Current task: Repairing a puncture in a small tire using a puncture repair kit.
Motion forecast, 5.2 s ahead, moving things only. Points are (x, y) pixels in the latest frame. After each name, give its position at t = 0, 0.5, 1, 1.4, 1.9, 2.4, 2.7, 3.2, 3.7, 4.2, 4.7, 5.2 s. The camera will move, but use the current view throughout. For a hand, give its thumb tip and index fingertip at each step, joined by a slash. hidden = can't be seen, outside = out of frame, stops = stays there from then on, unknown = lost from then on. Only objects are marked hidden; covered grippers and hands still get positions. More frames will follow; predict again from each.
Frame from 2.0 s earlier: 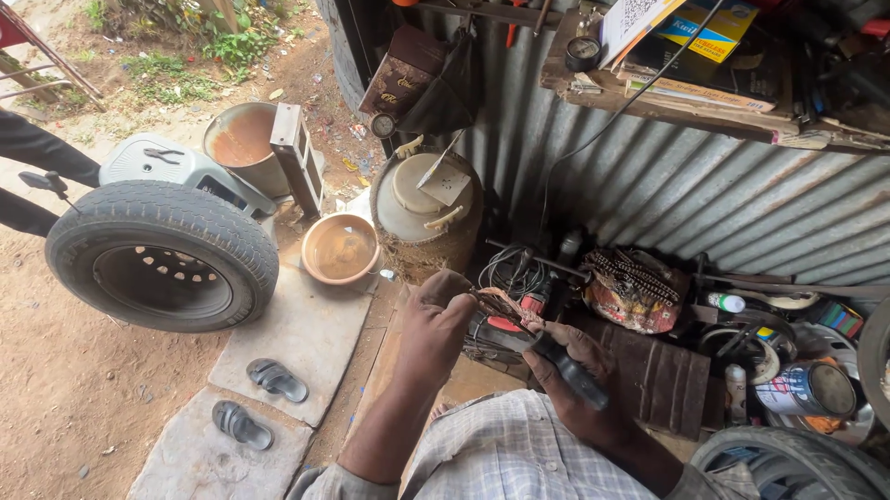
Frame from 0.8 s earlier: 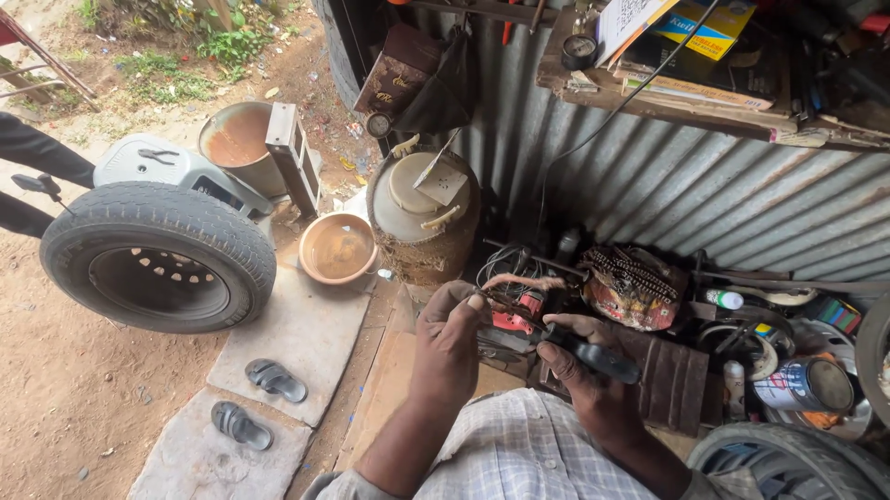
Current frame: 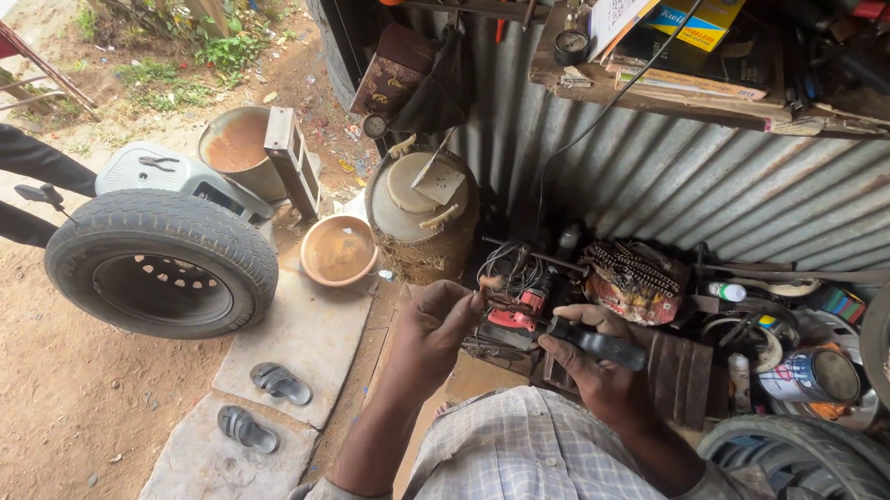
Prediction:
black-handled plug insertion tool: (590, 340) (589, 339) (596, 337) (599, 336) (604, 329) (627, 327) (605, 333) (601, 338) (555, 361) (509, 383) stops
brown tire plug strip: (488, 285) (472, 308) (483, 289) (488, 292) (496, 284) (525, 253) (491, 277) (498, 270) (483, 273) (499, 299) stops
left hand: (476, 298)/(480, 307) (467, 315)/(466, 321) (472, 328)/(471, 335) (472, 331)/(470, 339) (465, 319)/(475, 329) (394, 293)/(390, 309) (473, 304)/(448, 272) (472, 307)/(474, 319) (487, 301)/(487, 286) (493, 319)/(494, 320) (493, 327)/(486, 322) (489, 323)/(480, 322)
right hand: (549, 347)/(562, 317) (547, 345)/(558, 324) (554, 342)/(566, 322) (557, 340)/(570, 321) (563, 332)/(581, 312) (580, 323)/(604, 302) (559, 329)/(580, 308) (557, 334)/(576, 311) (523, 366)/(539, 325) (512, 340)/(506, 333) (541, 304)/(533, 291) (521, 325)/(520, 267)

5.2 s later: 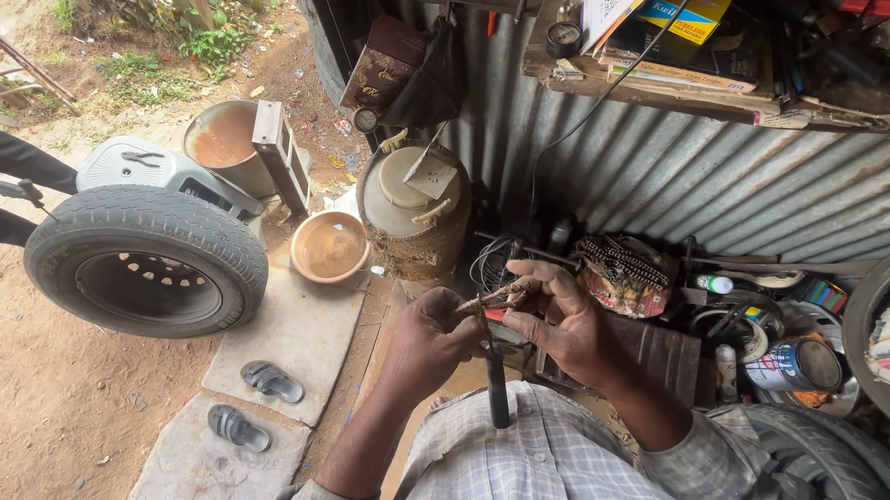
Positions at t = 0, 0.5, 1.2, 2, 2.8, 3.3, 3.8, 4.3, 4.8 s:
black-handled plug insertion tool: (495, 378) (529, 373) (533, 379) (529, 380) (525, 382) (530, 380) (500, 392) (503, 382) (500, 381)
left hand: (481, 320)/(472, 319) (456, 304)/(479, 307) (459, 312)/(466, 328) (515, 334)/(475, 315) (485, 318)/(462, 305) (472, 317)/(461, 301) (452, 312)/(459, 312) (453, 302)/(463, 307) (437, 287)/(443, 321)
right hand: (513, 322)/(513, 264) (505, 338)/(495, 355) (515, 337)/(508, 360) (508, 343)/(501, 354) (491, 359)/(494, 362) (496, 358)/(499, 364) (501, 354)/(482, 343) (514, 308)/(516, 282) (516, 284)/(522, 301)

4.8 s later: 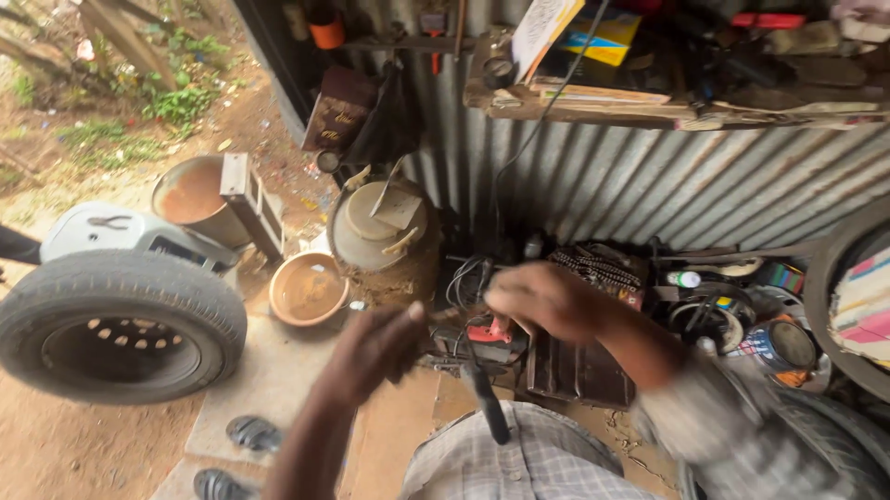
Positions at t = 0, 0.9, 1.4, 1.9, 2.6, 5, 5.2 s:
black-handled plug insertion tool: (484, 394) (495, 396) (522, 407) (533, 365) (497, 298) hidden (499, 293)
brown tire plug strip: (456, 314) (490, 351) (512, 352) (525, 317) (468, 263) hidden (468, 256)
left hand: (414, 306)/(423, 339) (460, 358)/(456, 354) (476, 348)/(495, 356) (494, 312)/(502, 306) (515, 301)/(505, 288) unknown
right hand: (492, 297)/(499, 312) (525, 356)/(522, 341) (546, 345)/(553, 362) (553, 311)/(547, 324) (620, 201)/(606, 195) (721, 2)/outside outside

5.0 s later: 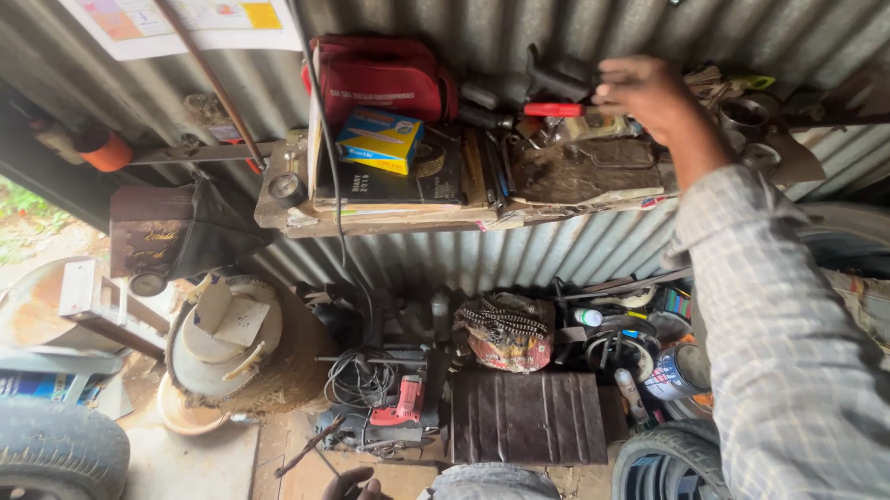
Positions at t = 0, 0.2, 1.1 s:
black-handled plug insertion tool: hidden (355, 481) outside
brown tire plug strip: hidden (317, 434) outside
right hand: (603, 90)/(601, 68) (643, 67)/(642, 64) outside/(376, 477)

